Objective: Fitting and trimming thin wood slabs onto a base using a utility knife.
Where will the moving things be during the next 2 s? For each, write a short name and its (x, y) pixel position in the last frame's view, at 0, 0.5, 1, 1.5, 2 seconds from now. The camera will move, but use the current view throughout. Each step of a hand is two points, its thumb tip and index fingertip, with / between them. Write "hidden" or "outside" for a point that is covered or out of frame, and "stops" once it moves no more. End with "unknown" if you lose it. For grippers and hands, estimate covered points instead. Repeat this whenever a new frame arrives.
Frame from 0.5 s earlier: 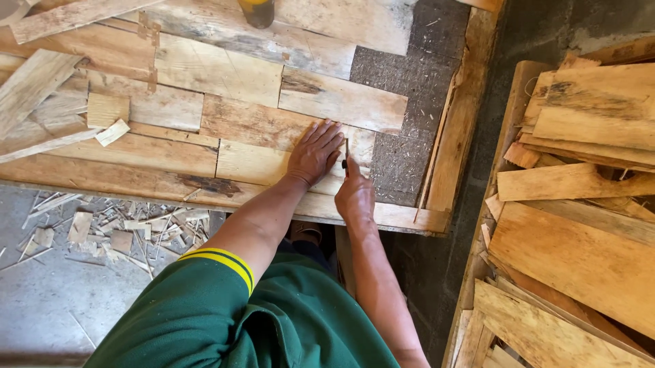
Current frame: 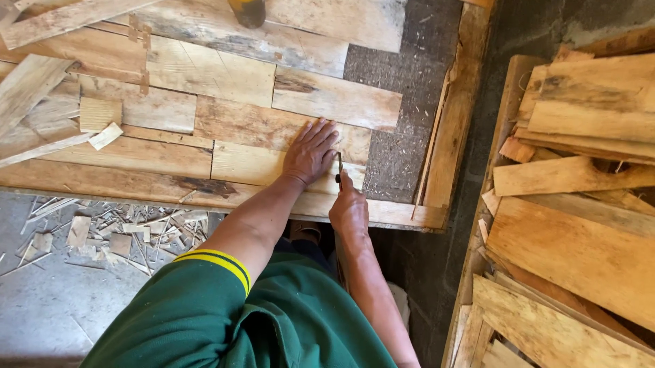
red utility knife: (340, 175) (342, 178) (337, 181) (346, 163) (343, 149)
right hand: (344, 193)/(343, 172) (342, 200)/(350, 176) (337, 201)/(344, 176) (346, 184)/(353, 158) (345, 172)/(350, 146)

